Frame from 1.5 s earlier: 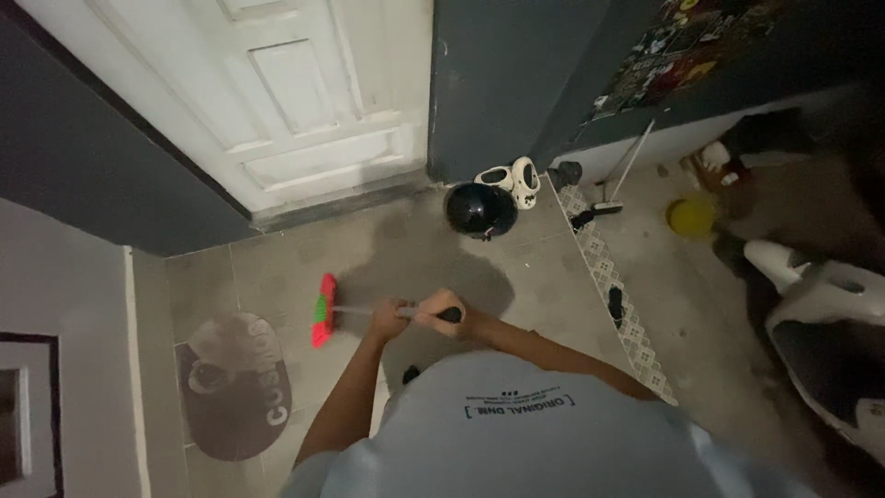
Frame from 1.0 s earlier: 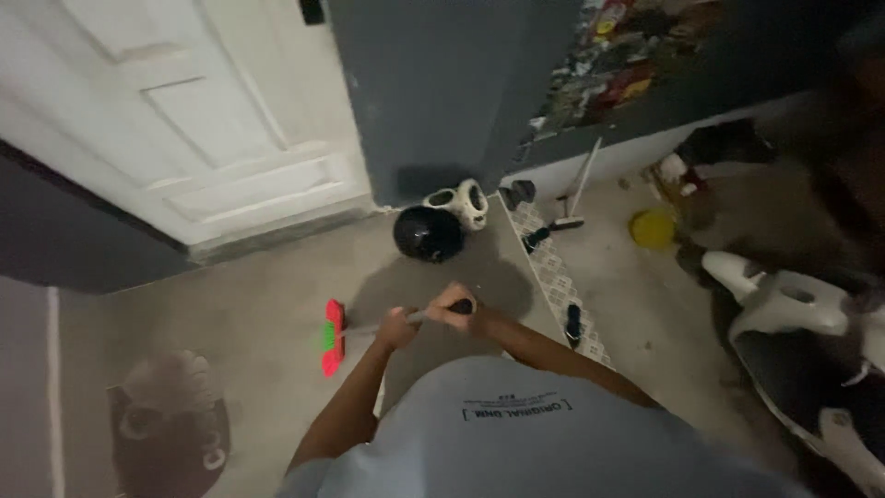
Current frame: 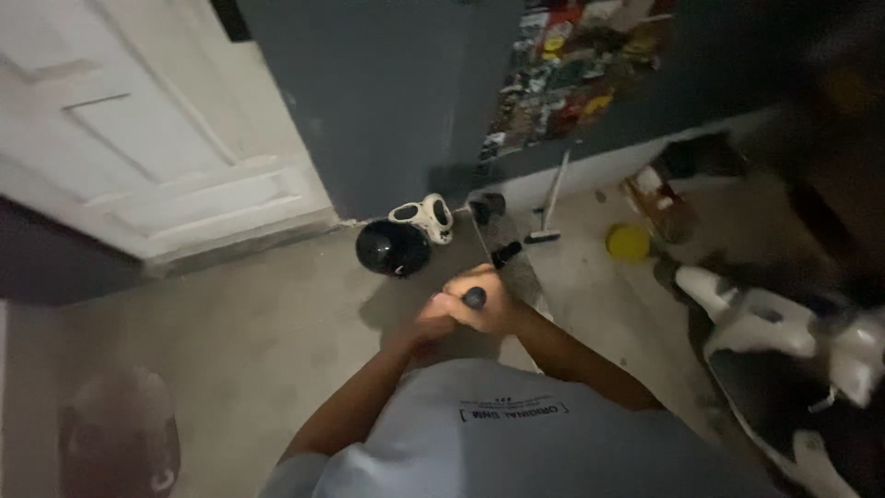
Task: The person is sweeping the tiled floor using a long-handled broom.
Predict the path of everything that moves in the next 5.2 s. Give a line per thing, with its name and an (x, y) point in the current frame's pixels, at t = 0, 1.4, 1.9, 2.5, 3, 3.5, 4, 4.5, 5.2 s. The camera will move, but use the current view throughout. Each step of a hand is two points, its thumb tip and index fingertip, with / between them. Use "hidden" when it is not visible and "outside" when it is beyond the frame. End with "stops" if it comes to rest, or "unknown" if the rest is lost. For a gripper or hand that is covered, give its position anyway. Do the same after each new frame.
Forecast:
long-handled broom with red and green head: (472, 297) (185, 328) (176, 309) (263, 318) (401, 323) (511, 293) (328, 370) (263, 390) (374, 366)
left hand: (467, 309)/(464, 309) (272, 309)/(262, 304) (249, 316)/(245, 317) (335, 322)/(335, 315) (451, 320)/(453, 315) (474, 327)/(476, 322) (391, 346)/(383, 350) (324, 378)/(324, 374) (432, 351)/(429, 345)
right hand: (439, 303)/(461, 312) (177, 300)/(197, 313) (193, 332)/(212, 335) (301, 309)/(328, 316) (462, 301)/(483, 315) (492, 298)/(499, 298) (415, 322)/(429, 332) (311, 399)/(339, 392) (455, 336)/(472, 343)

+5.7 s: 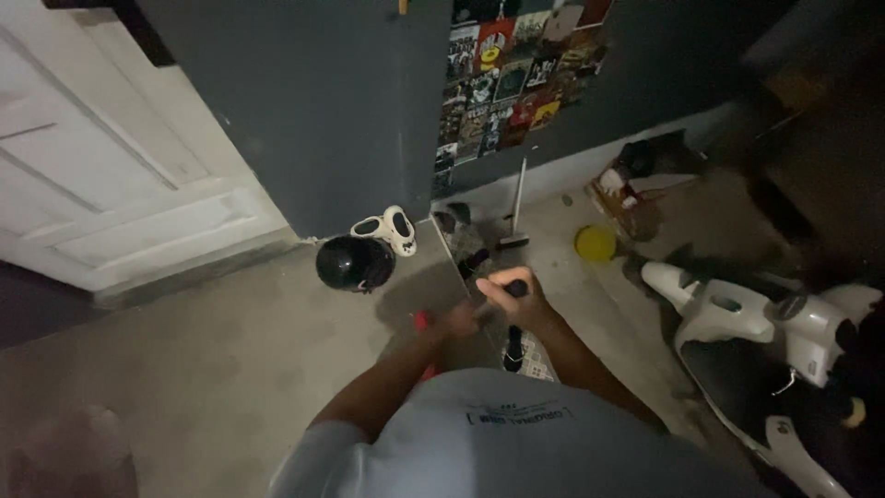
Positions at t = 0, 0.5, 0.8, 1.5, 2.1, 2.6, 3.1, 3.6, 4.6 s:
long-handled broom with red and green head: (445, 328) (409, 350) (380, 365) (381, 364) (199, 479) (350, 377) (288, 380) (349, 327) (251, 352)
left hand: (467, 319)/(463, 321) (453, 341)/(449, 339) (433, 358)/(425, 348) (389, 380)/(381, 378) (286, 443)/(291, 425) (373, 396)/(370, 389) (364, 357)/(357, 358) (410, 325)/(406, 310) (328, 338)/(324, 336)
right hand: (483, 286)/(511, 302) (484, 304)/(507, 322) (462, 338)/(471, 348) (334, 408)/(371, 409) (262, 471)/(281, 472) (294, 449)/(319, 451) (383, 335)/(382, 341) (382, 310)/(394, 307) (312, 301)/(329, 313)

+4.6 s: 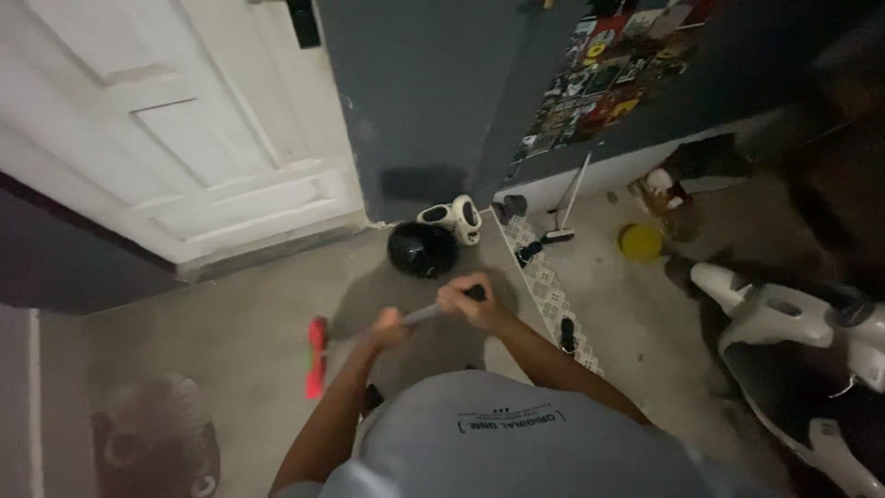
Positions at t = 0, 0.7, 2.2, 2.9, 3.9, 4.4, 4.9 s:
long-handled broom with red and green head: (359, 336) (299, 320) (565, 373) (524, 362) (442, 426) (387, 465) (495, 422)
left hand: (415, 325)/(410, 323) (347, 331)/(351, 321) (528, 373)/(529, 360) (546, 384)/(539, 380) (476, 428)/(474, 417) (438, 450)/(436, 435) (517, 422)/(515, 408)
right hand: (447, 292)/(461, 305) (341, 346)/(349, 350) (620, 384)/(644, 395) (583, 395)/(599, 397) outside outside (567, 481)/(591, 496)

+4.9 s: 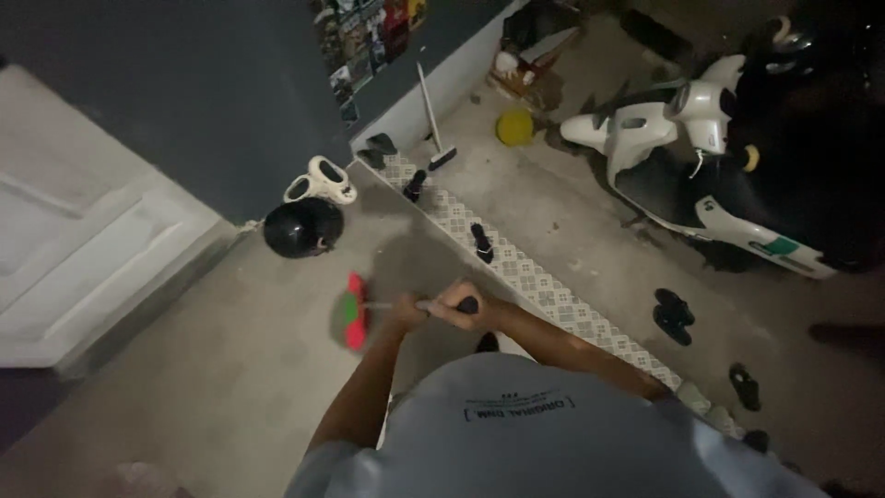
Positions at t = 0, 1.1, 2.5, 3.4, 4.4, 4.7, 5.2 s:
long-handled broom with red and green head: (384, 306) (345, 298) (286, 303) (380, 201) (396, 197) (318, 297) (229, 382)
left hand: (423, 304)/(420, 295) (396, 293)/(390, 289) (348, 295)/(346, 291) (414, 215)/(405, 213) (427, 225)/(420, 233) (377, 286)/(373, 279) (291, 355)/(290, 360)
right hand: (434, 308)/(461, 310) (408, 280)/(433, 280) (318, 271)/(340, 277) (412, 168)/(431, 176) (383, 228)/(399, 235) (355, 258)/(383, 269) (302, 344)/(313, 353)

